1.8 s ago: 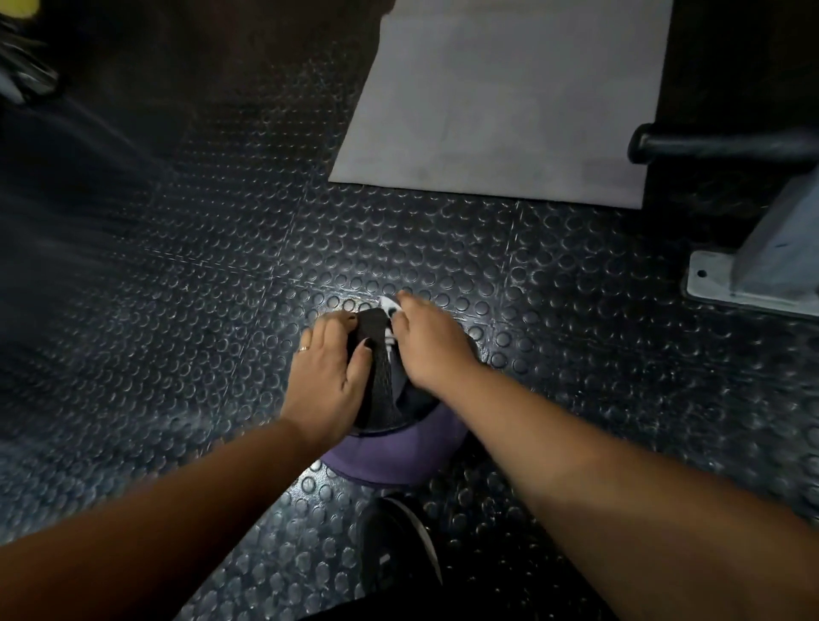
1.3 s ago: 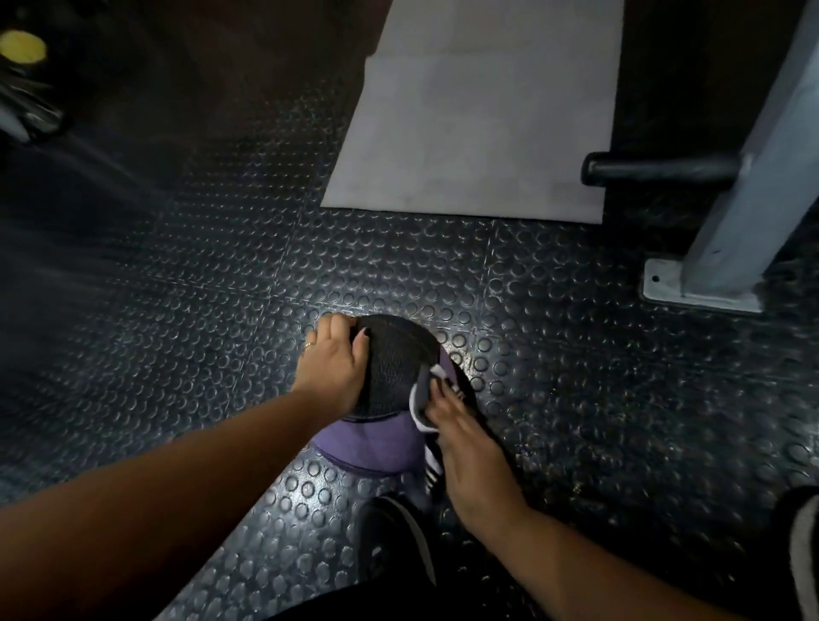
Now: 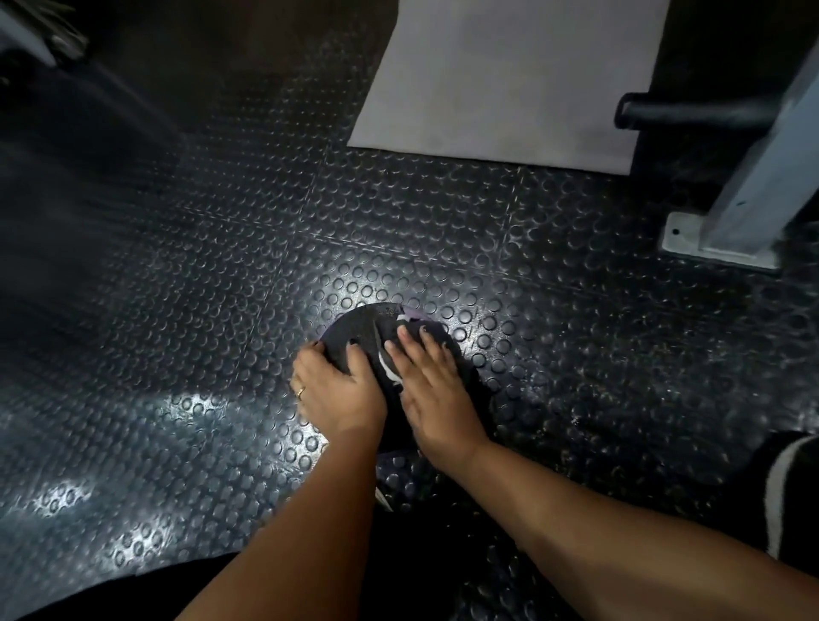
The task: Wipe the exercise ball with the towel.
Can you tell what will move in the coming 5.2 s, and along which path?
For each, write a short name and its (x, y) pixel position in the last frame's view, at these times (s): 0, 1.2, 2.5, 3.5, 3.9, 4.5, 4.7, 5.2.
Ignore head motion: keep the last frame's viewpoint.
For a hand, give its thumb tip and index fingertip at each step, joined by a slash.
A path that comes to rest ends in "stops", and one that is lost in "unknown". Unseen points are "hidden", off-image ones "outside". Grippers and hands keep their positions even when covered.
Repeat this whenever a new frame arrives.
purple and black exercise ball: (388, 382) (378, 366) (376, 359) (366, 353) (368, 356) (382, 362) (400, 365) (408, 373)
dark gray and white striped towel: (407, 352) (400, 343) (410, 319) (467, 445) (389, 305) (414, 353) (449, 335) (468, 336)
left hand: (349, 346)/(327, 348) (360, 322)/(337, 330) (349, 298)/(332, 309) (312, 292)/(307, 310) (321, 299)/(311, 315) (372, 308)/(354, 315) (435, 331)/(412, 325) (457, 386)/(443, 375)
right hand: (407, 387)/(391, 341) (405, 342)/(391, 308) (422, 308)/(405, 285) (485, 441)/(460, 404) (393, 299)/(387, 277) (421, 345)/(398, 317) (454, 326)/(434, 297) (460, 315)/(446, 302)

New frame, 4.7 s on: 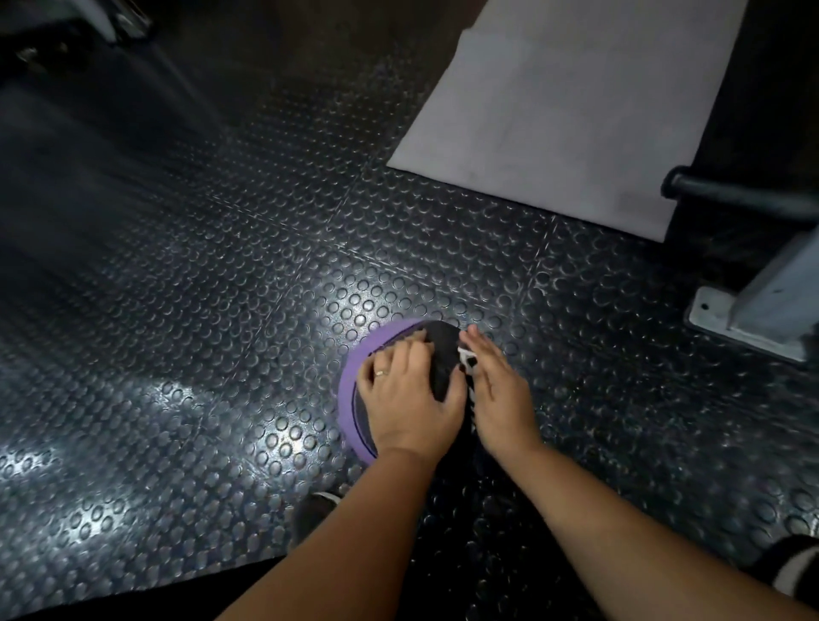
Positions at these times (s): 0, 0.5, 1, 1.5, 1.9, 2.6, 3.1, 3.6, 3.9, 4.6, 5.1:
purple and black exercise ball: (415, 398) (423, 408) (429, 420) (434, 433) (422, 441) (431, 447) (442, 446) (441, 452) (431, 476) (443, 515) (440, 506)
dark gray and white striped towel: (470, 375) (487, 378) (602, 432) (473, 424) (449, 435) (472, 424) (473, 406) (490, 422) (487, 481) (490, 452) (473, 483)
left hand: (458, 370)/(433, 358) (472, 432)/(458, 417) (399, 354)/(381, 344) (402, 371)/(381, 388) (379, 415)/(362, 398) (420, 429)/(387, 404) (434, 448)/(400, 416) (443, 444)/(412, 410) (386, 439)/(379, 437) (416, 491)/(396, 469) (410, 469)/(394, 453)
right hand: (476, 366)/(460, 333) (483, 356)/(469, 340) (634, 398)/(613, 384) (464, 460)/(444, 414) (435, 475)/(413, 428) (471, 396)/(467, 366) (465, 371)/(456, 388) (483, 393)/(470, 372) (496, 468)/(481, 426) (477, 420)/(464, 408) (470, 477)/(452, 431)

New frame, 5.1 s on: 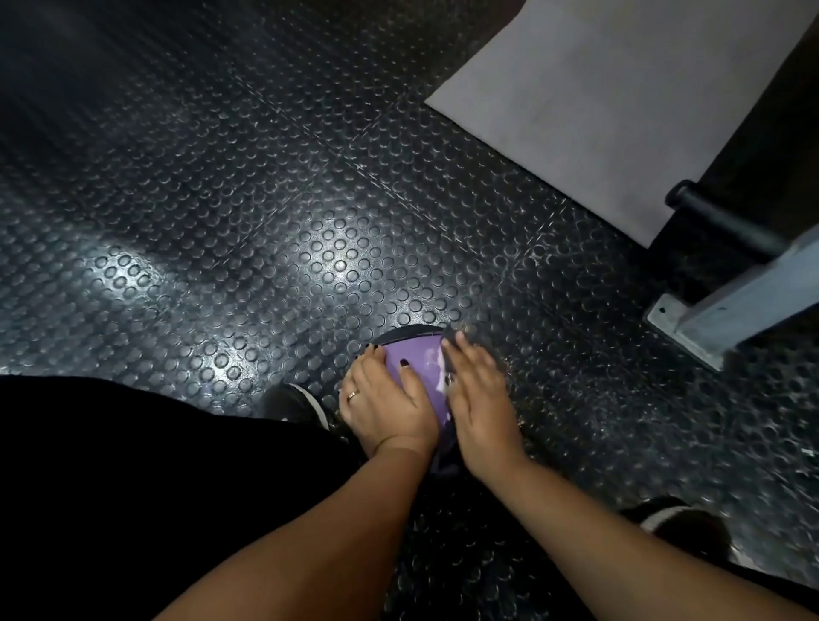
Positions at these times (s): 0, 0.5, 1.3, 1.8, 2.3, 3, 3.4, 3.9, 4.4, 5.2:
purple and black exercise ball: (417, 399) (417, 385) (422, 393) (425, 398) (424, 397) (422, 394) (421, 391) (423, 388) (427, 392) (402, 371)
dark gray and white striped towel: (452, 385) (438, 376) (445, 364) (468, 362) (465, 359) (462, 355) (447, 351) (447, 370) (473, 375) (441, 343)
left hand: (402, 362)/(384, 352) (391, 344)/(387, 327) (401, 360)/(402, 338) (408, 371)/(405, 345) (415, 365)/(410, 341) (411, 362)/(406, 341) (413, 359)/(408, 336) (403, 348)/(405, 327) (418, 353)/(408, 334) (402, 309)/(384, 300)
right hand: (452, 379)/(443, 343) (437, 394)/(414, 361) (447, 341)/(433, 322) (469, 345)/(440, 322) (470, 346)/(441, 322) (463, 333)/(440, 313) (462, 366)/(429, 338) (456, 408)/(419, 375) (492, 380)/(464, 336) (457, 338)/(435, 310)

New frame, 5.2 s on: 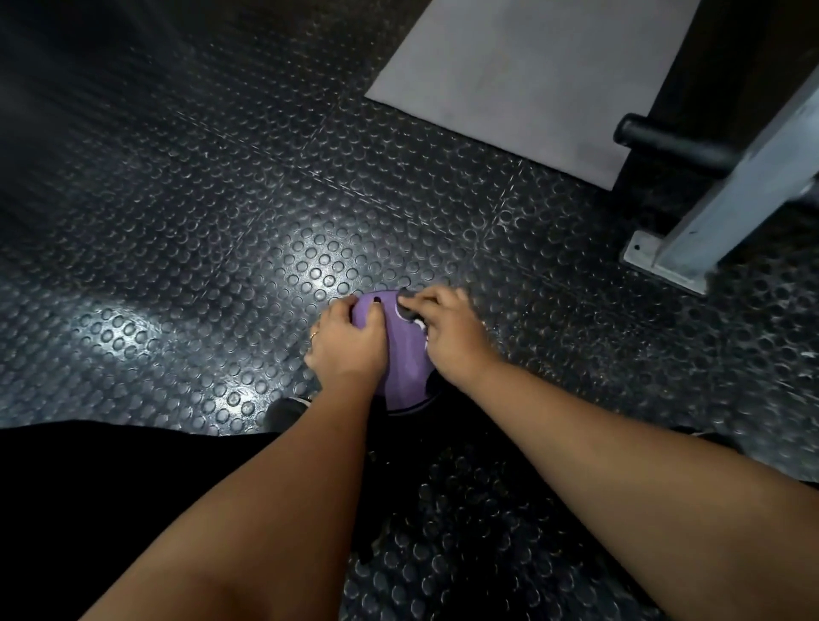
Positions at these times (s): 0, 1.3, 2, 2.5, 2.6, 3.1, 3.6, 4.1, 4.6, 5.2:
purple and black exercise ball: (388, 360) (375, 356) (395, 361) (458, 391) (471, 400) (501, 422) (500, 431) (504, 425) (517, 435) (517, 441)
dark gray and white striped towel: (418, 324) (421, 373) (487, 394) (514, 351) (514, 361) (559, 386) (508, 413) (529, 384) (571, 394) (560, 407)
left hand: (373, 299)/(356, 296) (339, 295)/(331, 305) (354, 304)/(341, 319) (474, 366)/(418, 338) (500, 385)/(398, 341) (558, 440)/(437, 355) (527, 477)/(467, 350) (540, 473)/(467, 346) (540, 500)/(491, 360) (555, 500)/(511, 358)
right hand: (433, 316)/(406, 293) (427, 369)/(414, 347) (485, 387)/(470, 374) (531, 320)/(534, 300) (523, 333)/(517, 314) (566, 363)/(555, 346) (512, 457)/(482, 426) (536, 360)/(519, 335) (571, 380)/(556, 375) (570, 404)/(542, 380)

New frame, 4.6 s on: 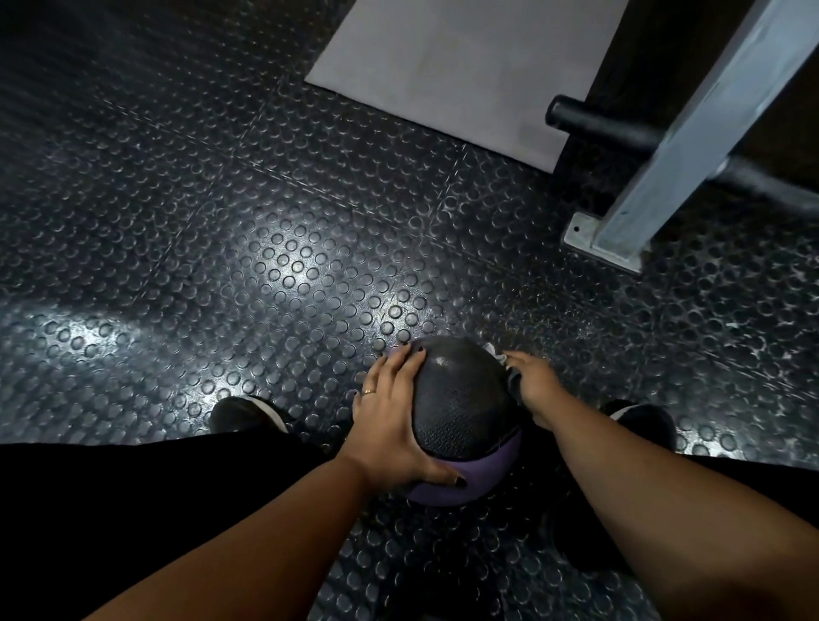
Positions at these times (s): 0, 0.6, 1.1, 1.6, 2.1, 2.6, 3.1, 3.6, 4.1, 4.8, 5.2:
purple and black exercise ball: (445, 420) (446, 426) (446, 438) (437, 454) (436, 451) (437, 450) (443, 449) (444, 445) (445, 441) (441, 432) (463, 444)
dark gray and white striped towel: (509, 376) (486, 391) (537, 400) (489, 409) (473, 446) (482, 435) (482, 415) (463, 401) (525, 388) (443, 403) (497, 343)
left hand: (465, 482)/(422, 349) (480, 480)/(442, 345) (456, 480)/(422, 361) (471, 477)/(388, 370) (466, 482)/(402, 360) (464, 474)/(411, 359) (470, 482)/(418, 358) (471, 472)/(425, 353) (473, 466)/(420, 355) (463, 473)/(423, 347) (482, 494)/(464, 354)
right hand: (508, 362)/(497, 359) (495, 387)/(470, 365) (540, 358)/(524, 337) (486, 382)/(467, 358) (478, 447)/(452, 431) (485, 424)/(462, 405) (484, 395)/(462, 374) (461, 381)/(461, 376) (524, 340)/(520, 323) (425, 389)/(429, 381) (499, 338)/(495, 328)

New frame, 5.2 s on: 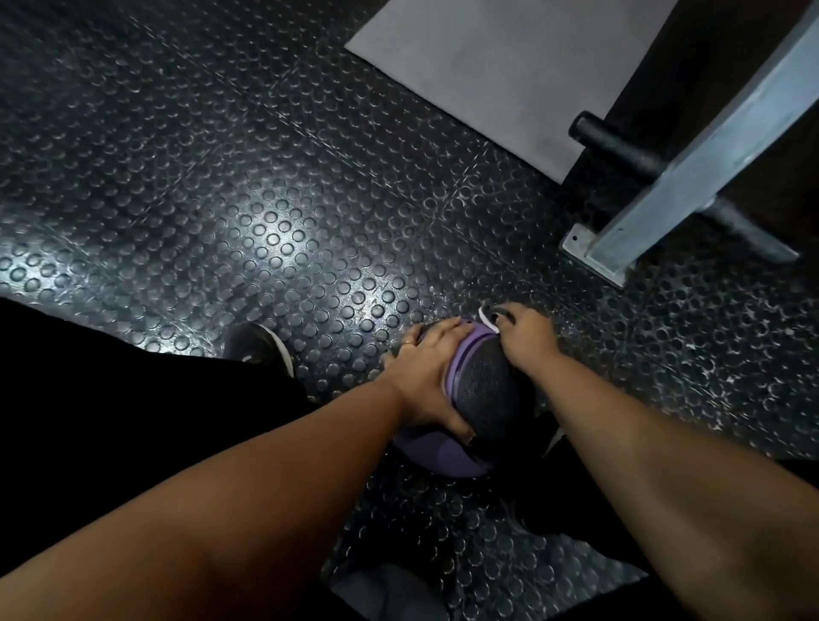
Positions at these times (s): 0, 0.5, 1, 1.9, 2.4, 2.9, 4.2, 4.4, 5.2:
purple and black exercise ball: (459, 399) (454, 392) (444, 400) (408, 390) (407, 389) (393, 374) (393, 370) (393, 371) (387, 375)
dark gray and white striped towel: (496, 321) (481, 361) (563, 357) (424, 330) (472, 357) (422, 346) (413, 332) (400, 311) (440, 360)
left hand: (473, 443)/(471, 321) (465, 421)/(454, 308) (429, 439)/(439, 323) (406, 333)/(398, 306) (405, 341)/(401, 318) (379, 303)/(382, 294) (395, 299)/(396, 291) (381, 293)/(385, 289) (386, 312)/(380, 309)
right hand: (500, 316)/(496, 308) (477, 402)/(448, 376) (578, 337)/(571, 328) (437, 328)/(428, 306) (473, 363)/(457, 361) (427, 396)/(408, 345) (427, 307)/(409, 291) (413, 289)/(403, 284) (456, 362)/(439, 326)

